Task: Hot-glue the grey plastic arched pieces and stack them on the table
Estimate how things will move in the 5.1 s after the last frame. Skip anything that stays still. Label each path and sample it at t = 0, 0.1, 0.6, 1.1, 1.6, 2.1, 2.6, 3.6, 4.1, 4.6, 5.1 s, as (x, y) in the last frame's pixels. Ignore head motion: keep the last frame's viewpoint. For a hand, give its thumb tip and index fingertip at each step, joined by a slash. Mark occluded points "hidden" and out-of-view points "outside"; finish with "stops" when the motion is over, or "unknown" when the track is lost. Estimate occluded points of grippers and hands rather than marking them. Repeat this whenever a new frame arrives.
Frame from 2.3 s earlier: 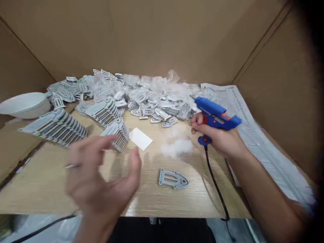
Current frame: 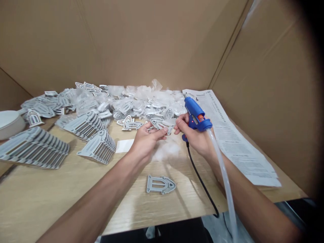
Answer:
blue hot glue gun: (195, 115) (192, 117) (191, 119) (190, 118) (188, 121) (189, 132) (188, 132) (187, 131) (195, 126) (205, 117) (195, 128)
grey plastic arched piece: (160, 126) (162, 127) (164, 126) (164, 127) (157, 123) (152, 120) (154, 122) (155, 122) (157, 124) (160, 115) (153, 117)
left hand: (170, 128)/(162, 124) (171, 129)/(161, 124) (171, 131)/(166, 123) (169, 128)/(166, 123) (169, 122)/(164, 123) (168, 123)/(162, 120) (166, 125)/(163, 121) (166, 127)/(164, 121) (177, 126)/(167, 125) (169, 120)/(162, 126) (161, 118)/(157, 123)
right hand: (174, 118)/(179, 124) (173, 120)/(178, 125) (173, 125)/(178, 126) (173, 124)/(179, 127) (172, 126)/(174, 123) (180, 145)/(174, 141) (179, 145)/(173, 144) (181, 146)/(173, 138) (184, 146)/(174, 125) (191, 137)/(189, 126) (187, 143)/(186, 138)

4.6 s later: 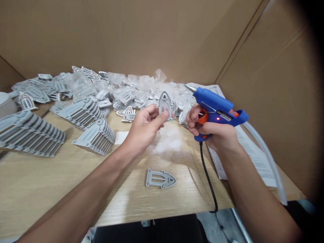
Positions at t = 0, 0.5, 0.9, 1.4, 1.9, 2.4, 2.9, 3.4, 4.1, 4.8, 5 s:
blue hot glue gun: (216, 110) (202, 122) (203, 123) (201, 124) (200, 124) (200, 124) (200, 124) (200, 123) (198, 122) (207, 111) (206, 110)
grey plastic arched piece: (165, 106) (157, 107) (162, 111) (165, 114) (165, 114) (165, 114) (165, 114) (164, 114) (165, 114) (170, 113) (173, 116)
left hand: (174, 112)/(166, 118) (165, 109)/(161, 114) (170, 114)/(165, 112) (171, 118)/(171, 113) (171, 118)/(172, 113) (171, 119)/(172, 113) (170, 118)/(171, 113) (169, 119)/(169, 114) (169, 118)/(168, 114) (178, 112)/(169, 108) (180, 115)/(171, 108)
right hand: (198, 131)/(196, 119) (191, 137)/(191, 133) (192, 139)/(188, 129) (191, 142)/(195, 138) (190, 140)/(192, 137) (185, 138)/(182, 130) (186, 140)/(192, 137) (189, 142)/(188, 133) (191, 144)/(191, 139) (194, 130)/(201, 124) (190, 124)/(196, 119)

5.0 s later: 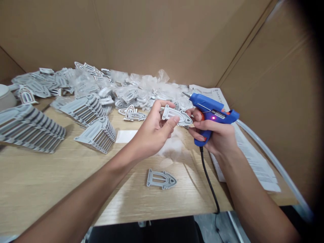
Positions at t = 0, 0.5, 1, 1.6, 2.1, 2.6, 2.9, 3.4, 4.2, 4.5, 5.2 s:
blue hot glue gun: (211, 112) (210, 111) (214, 113) (210, 117) (210, 116) (208, 117) (208, 117) (207, 117) (180, 127) (173, 130) (194, 117)
grey plastic arched piece: (177, 116) (176, 117) (164, 122) (84, 128) (89, 128) stops
left hand: (184, 115)/(175, 109) (172, 123)/(175, 112) (154, 129)/(158, 121) (90, 132)/(81, 128) (93, 131)/(86, 127) (94, 133)/(84, 129) (93, 133)/(82, 131) (97, 141)/(88, 134) (132, 150)/(136, 152) (145, 131)/(144, 130) (156, 116)/(152, 115)
right hand: (194, 125)/(200, 120) (189, 121)/(198, 118) (192, 123)/(199, 121) (190, 127)/(196, 124) (189, 127)/(195, 125) (188, 128)/(195, 125) (187, 129)/(193, 125) (187, 129)/(194, 125) (166, 140)/(173, 132) (168, 139)/(172, 135) (176, 116)/(178, 121)

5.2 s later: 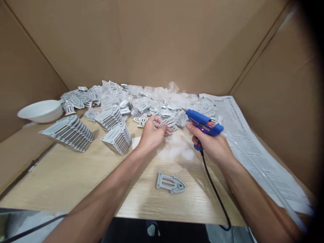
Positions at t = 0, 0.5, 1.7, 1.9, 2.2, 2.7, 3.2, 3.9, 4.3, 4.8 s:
blue hot glue gun: (202, 125) (201, 126) (207, 128) (207, 129) (204, 133) stops
grey plastic arched piece: (164, 126) (179, 127) (170, 121) (168, 120) (167, 120) (169, 122) (170, 120) stops
left hand: (167, 123)/(163, 123) (183, 133)/(180, 124) (182, 123)/(178, 126) (179, 123)/(176, 126) (177, 124)/(174, 126) (182, 125)/(178, 127) (180, 126)/(178, 127) (182, 128)/(178, 129) (183, 127)/(180, 127) (183, 127)/(180, 126)
right hand: (185, 124)/(188, 128) (186, 125)/(187, 132) (189, 129)/(185, 128) (190, 133)/(185, 129) (192, 141)/(183, 134) (192, 142)/(186, 137) (192, 143)/(181, 134) (192, 144)/(184, 135) (191, 144)/(189, 140) (191, 145)/(189, 140)

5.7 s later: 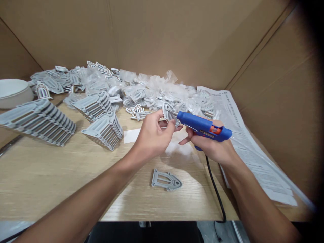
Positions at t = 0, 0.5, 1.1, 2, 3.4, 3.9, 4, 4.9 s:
blue hot glue gun: (203, 128) (203, 127) (203, 127) (203, 127) (212, 124) (246, 110) (252, 108) (208, 128)
left hand: (184, 119)/(180, 117) (183, 120)/(180, 117) (184, 121)/(181, 116) (181, 121)/(180, 117) (180, 119)/(179, 119) (176, 116)/(170, 121) (175, 114)/(170, 122) (179, 115)/(170, 115)
right hand: (188, 141)/(192, 137) (189, 141)/(191, 137) (192, 142)/(192, 141) (192, 140)/(194, 141) (193, 139)/(193, 134) (217, 128)/(224, 120) (223, 124)/(230, 117) (195, 143)/(191, 137)

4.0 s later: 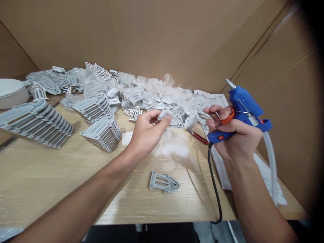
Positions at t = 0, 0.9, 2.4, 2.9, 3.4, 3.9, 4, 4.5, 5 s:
blue hot glue gun: (244, 113) (204, 130) (201, 130) (202, 129) (201, 130) (198, 131) (198, 130) (214, 120) (226, 114)
grey plastic arched piece: (170, 117) (167, 115) (169, 118) (169, 118) (169, 118) (168, 118) (168, 118) (171, 120) (180, 131)
left hand: (173, 116)/(168, 125) (176, 118)/(168, 118) (178, 121)/(170, 117) (182, 122)/(170, 116) (182, 122)/(171, 117) (180, 122)/(172, 112) (180, 121)/(172, 113) (180, 118)/(171, 118) (189, 132)/(184, 130)
right hand: (218, 127)/(225, 121) (192, 145)/(188, 139) (189, 143)/(190, 140) (189, 142)/(189, 140) (189, 142)/(190, 139) (188, 144)/(186, 137) (187, 144)/(186, 135) (192, 135)/(199, 130) (205, 123)/(215, 119)

